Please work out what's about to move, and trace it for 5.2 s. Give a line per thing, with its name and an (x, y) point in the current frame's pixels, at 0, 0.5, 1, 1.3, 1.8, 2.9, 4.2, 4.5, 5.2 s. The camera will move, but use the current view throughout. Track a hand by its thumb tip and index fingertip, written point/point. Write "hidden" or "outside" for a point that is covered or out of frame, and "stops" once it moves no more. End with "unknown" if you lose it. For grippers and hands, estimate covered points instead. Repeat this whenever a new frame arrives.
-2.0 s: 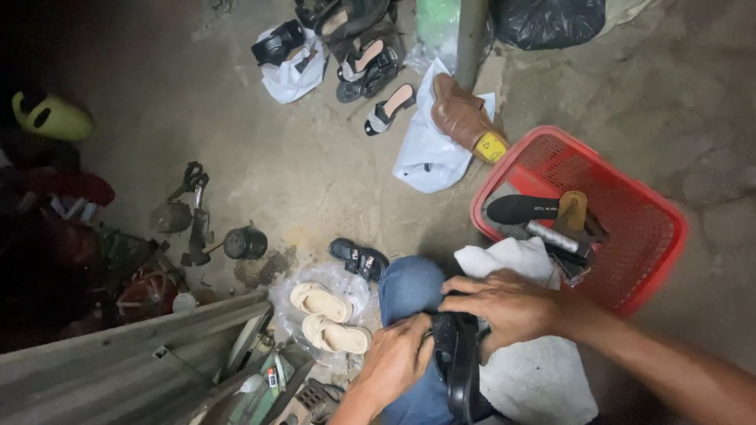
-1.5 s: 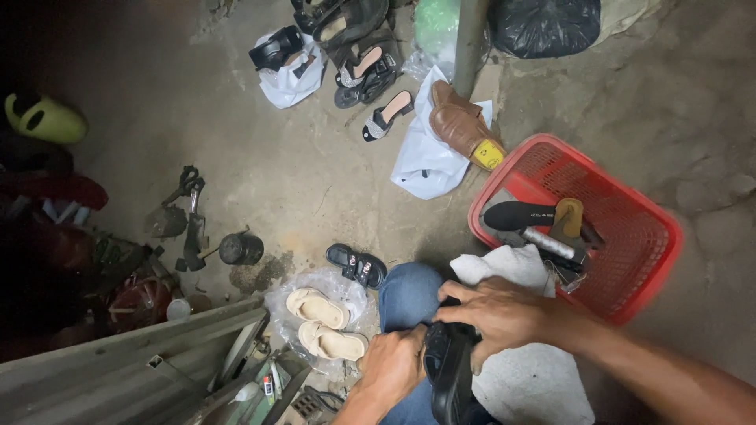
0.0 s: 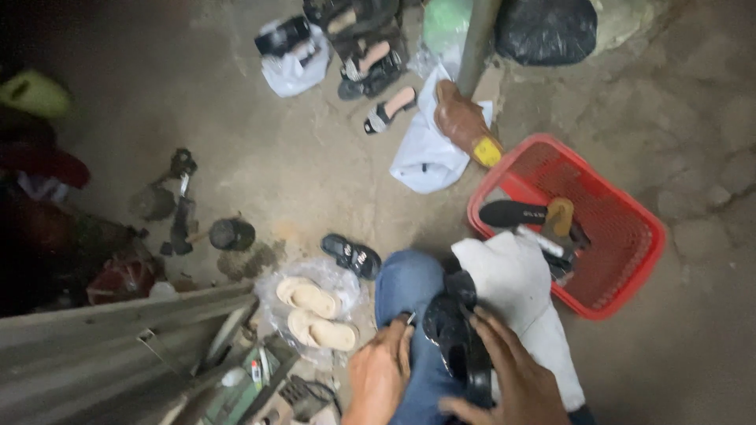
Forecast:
black two-strap sandal: (461, 340) (532, 311) (523, 310) (525, 310) (525, 311) (539, 311) (473, 337) (509, 318) (521, 313)
stitching awl: (409, 322) (453, 335) (463, 332) (473, 339) (461, 328) (499, 282) (326, 334) (416, 333) (499, 320)
left hand: (409, 332)/(409, 321) (447, 349)/(453, 332) (457, 343)/(460, 344) (467, 346)/(461, 372) (482, 335)/(482, 330) (497, 282)/(496, 286) (349, 325)/(339, 318) (412, 359)/(410, 327) (490, 341)/(503, 317)
right hand: (442, 405)/(472, 317) (598, 318)/(595, 337) (590, 319)/(597, 332) (592, 316)/(599, 337) (594, 314)/(592, 333) (595, 310)/(599, 332) (584, 367)/(581, 315) (540, 345)/(547, 339) (587, 325)/(578, 330)

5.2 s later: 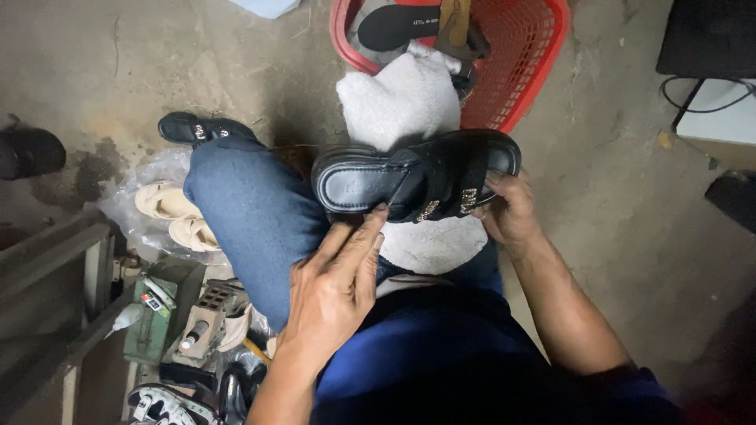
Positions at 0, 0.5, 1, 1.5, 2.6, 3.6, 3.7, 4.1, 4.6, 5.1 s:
black two-strap sandal: (416, 177) (416, 176) (393, 216) (372, 224) (346, 249) (351, 248) (349, 248) (323, 232) (333, 242) (332, 239)
stitching awl: (380, 213) (391, 204) hidden hidden hidden hidden hidden hidden hidden (233, 272)
left hand: (373, 241)/(383, 208) (383, 237)/(391, 204) (331, 263)/(343, 232) (346, 230)/(347, 242) (320, 222)/(331, 225) (320, 220)/(331, 241) (319, 216)/(336, 233) (294, 202)/(316, 198) (297, 227)/(309, 213) (261, 261)/(231, 263)
right hand: (484, 177)/(475, 185) (482, 176)/(479, 189) (419, 255)/(432, 184) (388, 261)/(414, 191) (413, 214)/(405, 211) (399, 206)/(380, 210) (390, 203)/(364, 191) (400, 183)/(380, 144) (396, 188)/(361, 164) (388, 204)/(372, 188)

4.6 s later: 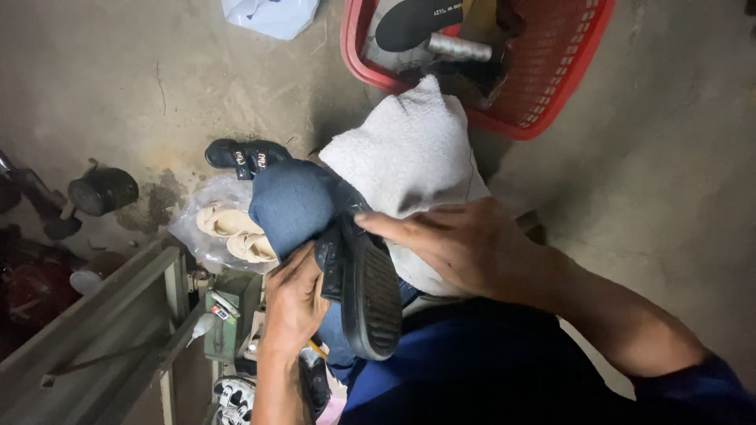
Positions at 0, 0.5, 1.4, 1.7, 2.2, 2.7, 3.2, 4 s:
black two-strap sandal: (358, 274) (357, 270) (425, 213) (434, 195) (429, 205) (429, 203) stops
stitching awl: hidden (276, 295) (291, 288) (297, 293) (361, 225) (370, 219) (362, 244) (383, 219)
left hand: (322, 262)/(334, 245) (298, 285)/(274, 284) (308, 276)/(320, 294) (330, 273)/(331, 280) (380, 221)/(366, 218) (393, 218)/(380, 210) (361, 230)/(365, 229) (378, 219)/(375, 212)
right hand: (409, 232)/(368, 217) (408, 235)/(390, 222) (480, 214)/(472, 185) (512, 179)/(518, 197) (501, 184)/(504, 192) (498, 180)/(504, 191) (495, 181)/(497, 193) (498, 188)/(500, 194)

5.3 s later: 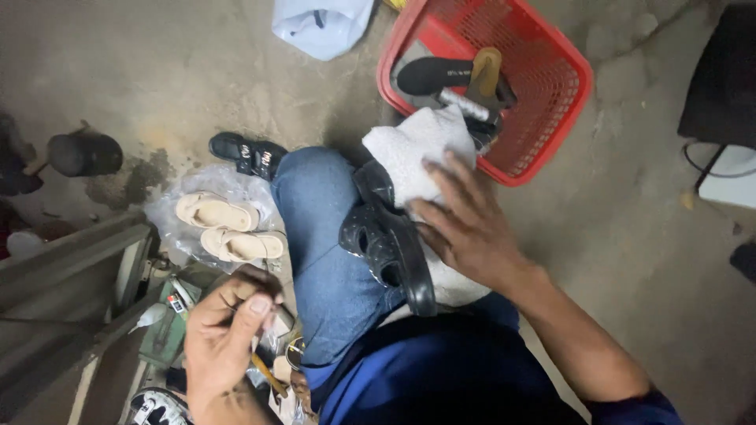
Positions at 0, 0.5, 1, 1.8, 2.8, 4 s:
black two-strap sandal: (387, 240) (389, 236) (403, 232) (455, 190) (442, 211) (431, 215)
stitching awl: (257, 359) (227, 318) (252, 304) (288, 284) (396, 256) (391, 253)
left hand: (263, 302)/(274, 316) (264, 297)/(276, 325) (288, 304)/(298, 334) (300, 309)/(293, 267) (383, 284)/(395, 245) (380, 280)/(392, 244)
right hand: (415, 226)/(416, 206) (419, 329)/(412, 208) (438, 299)/(464, 267) (514, 223)/(508, 185) (503, 242)/(493, 213) (485, 241)/(478, 230)

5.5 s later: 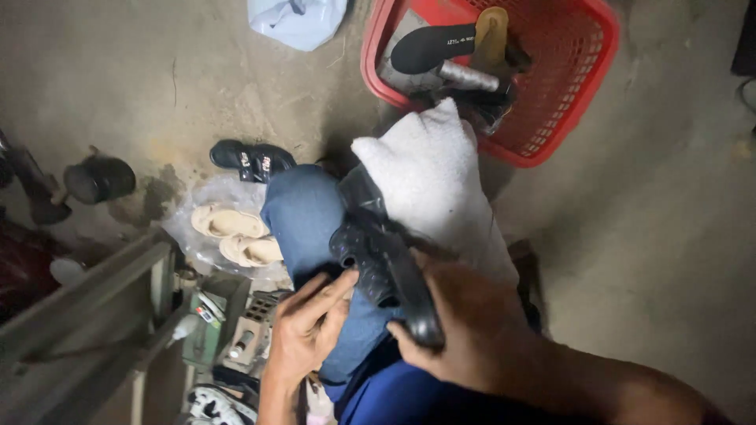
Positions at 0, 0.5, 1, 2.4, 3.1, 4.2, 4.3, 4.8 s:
black two-strap sandal: (380, 256) (376, 236) (342, 265) (352, 258) (346, 259) (324, 271) (324, 272) (368, 257)
stitching awl: hidden hidden hidden hidden hidden (281, 291) (274, 302) (343, 312)
left hand: (342, 297)/(351, 275) (337, 256)/(354, 246) (303, 260)/(305, 269) (318, 254)/(340, 250) (317, 259)/(326, 261) (298, 278)/(291, 305) (296, 280)/(291, 281) (338, 282)/(346, 259)
right hand: (397, 327)/(407, 261) (367, 305)/(400, 241) (478, 211)/(491, 238) (380, 232)/(346, 196) (393, 240)/(350, 223) (364, 357)/(347, 289) (337, 354)/(343, 242) (397, 294)/(393, 216)

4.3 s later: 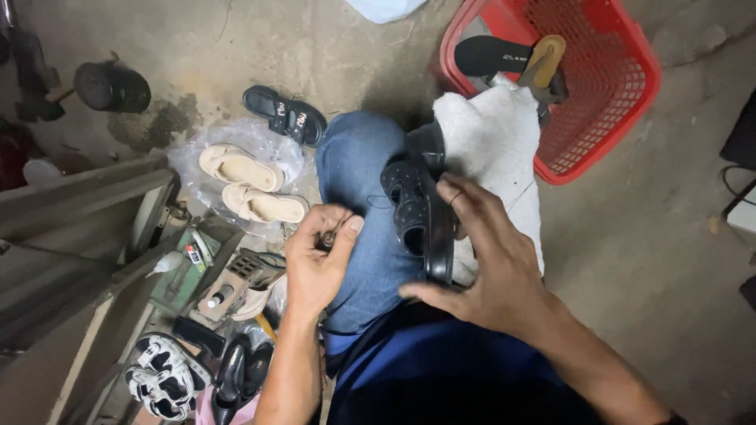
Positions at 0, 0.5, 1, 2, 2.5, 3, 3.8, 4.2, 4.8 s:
black two-strap sandal: (421, 205) (458, 205) (468, 204) (473, 204) (439, 218) (480, 198) (476, 195) (485, 205) (438, 201)
stitching awl: (327, 238) (408, 258) (430, 228) (396, 277) (411, 270) (428, 263) (487, 229) (473, 227) hidden
left hand: (356, 222)/(349, 223) (409, 228)/(425, 207) (432, 200)/(422, 206) (420, 294)/(425, 296) (373, 301)/(382, 312) (414, 294)/(422, 263) (476, 249)/(495, 225) (458, 252)/(479, 234) (397, 226)/(406, 214)
right hand: (398, 294)/(441, 184) (478, 244)/(482, 176) (509, 232)/(507, 242) (506, 243)/(507, 246) (627, 211)/(617, 221) (544, 218)/(523, 200) (540, 221)/(528, 226) (518, 246)/(518, 224) (452, 246)/(490, 203)

